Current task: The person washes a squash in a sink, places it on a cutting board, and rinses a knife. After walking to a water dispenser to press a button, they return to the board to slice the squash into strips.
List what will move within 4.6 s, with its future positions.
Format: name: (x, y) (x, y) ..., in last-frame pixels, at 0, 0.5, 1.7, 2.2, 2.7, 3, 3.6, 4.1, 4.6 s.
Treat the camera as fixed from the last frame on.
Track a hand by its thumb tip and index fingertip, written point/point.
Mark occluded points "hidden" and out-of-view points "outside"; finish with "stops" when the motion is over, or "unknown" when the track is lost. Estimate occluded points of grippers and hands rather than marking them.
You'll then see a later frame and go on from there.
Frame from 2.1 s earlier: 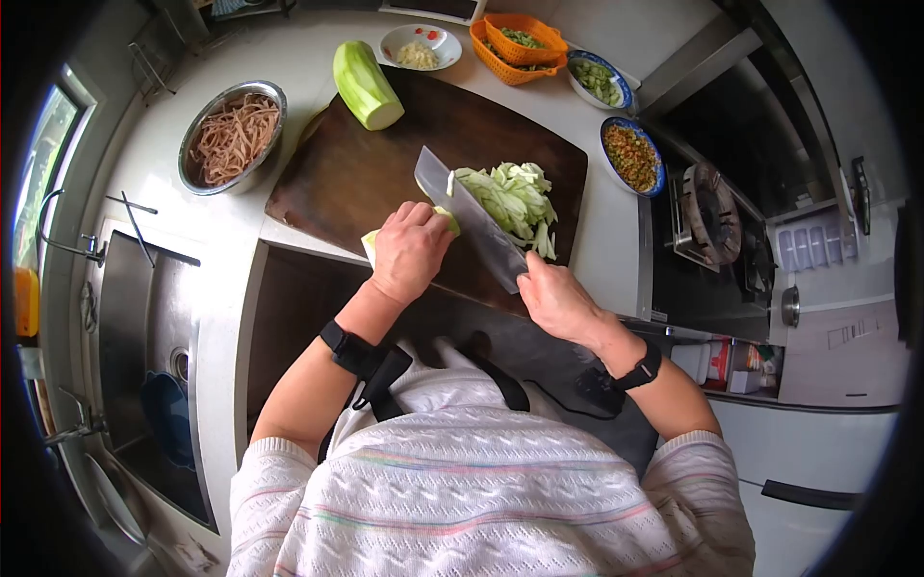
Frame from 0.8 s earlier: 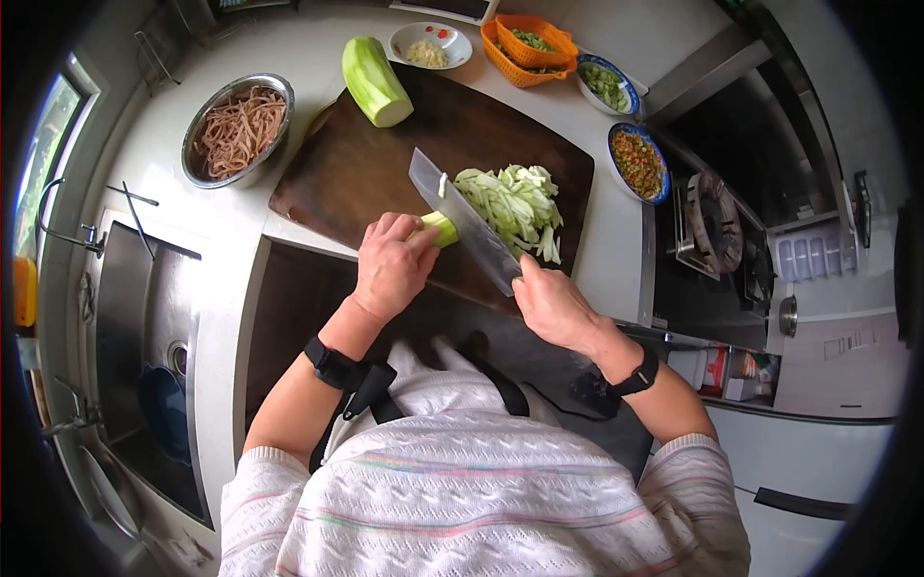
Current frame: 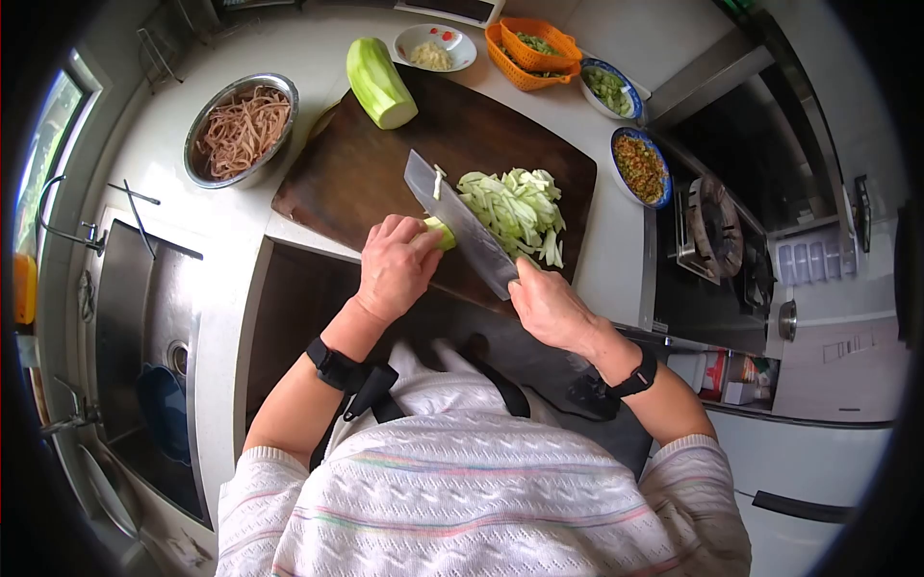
steel cleaver: (461, 224) (461, 214) (448, 212) (486, 208) (474, 223) (474, 221) (465, 227) (456, 231) (454, 229)
left hand: (434, 255)/(440, 235) (422, 263)/(425, 238) (420, 260)/(425, 237) (401, 260)/(426, 226) (437, 266)/(443, 233) (434, 267)/(439, 253) (435, 266)/(438, 252) (434, 266)/(438, 252) (425, 271)/(429, 257)
right hand: (516, 284)/(529, 282) (513, 283)/(525, 281) (501, 282)/(516, 281) (531, 270)/(544, 270) (526, 283)/(538, 281) (530, 284)/(541, 281) (523, 283)/(534, 280) (514, 283)/(525, 281) (514, 283)/(527, 282)

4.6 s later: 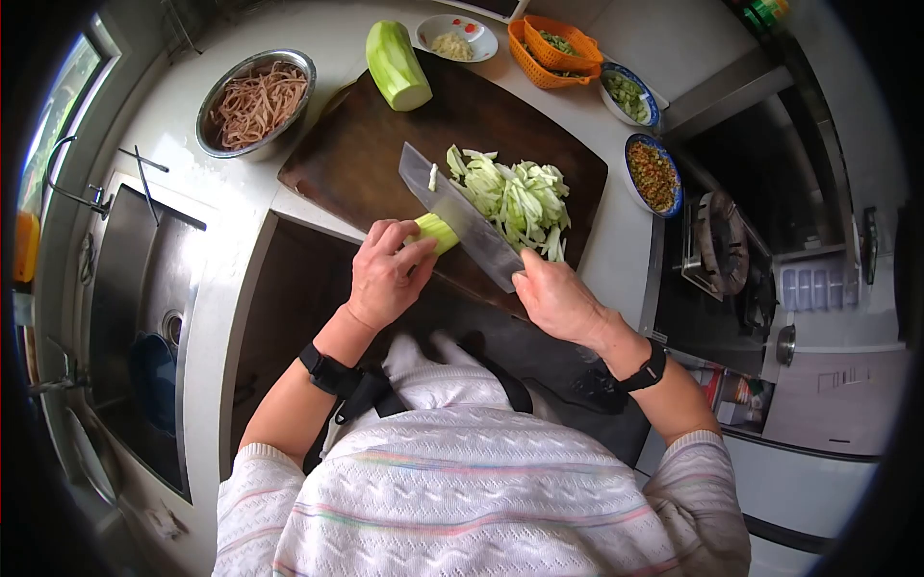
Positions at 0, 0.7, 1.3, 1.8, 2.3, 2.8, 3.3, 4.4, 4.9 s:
steel cleaver: (461, 216) (451, 216) (443, 224) (446, 226) (471, 214) (469, 210) (467, 217) (469, 212) (466, 226)
left hand: (427, 256)/(433, 242) (427, 255)/(433, 241) (428, 256)/(431, 241) (423, 263)/(428, 240) (445, 249)/(449, 229) (444, 245)/(450, 233) stops

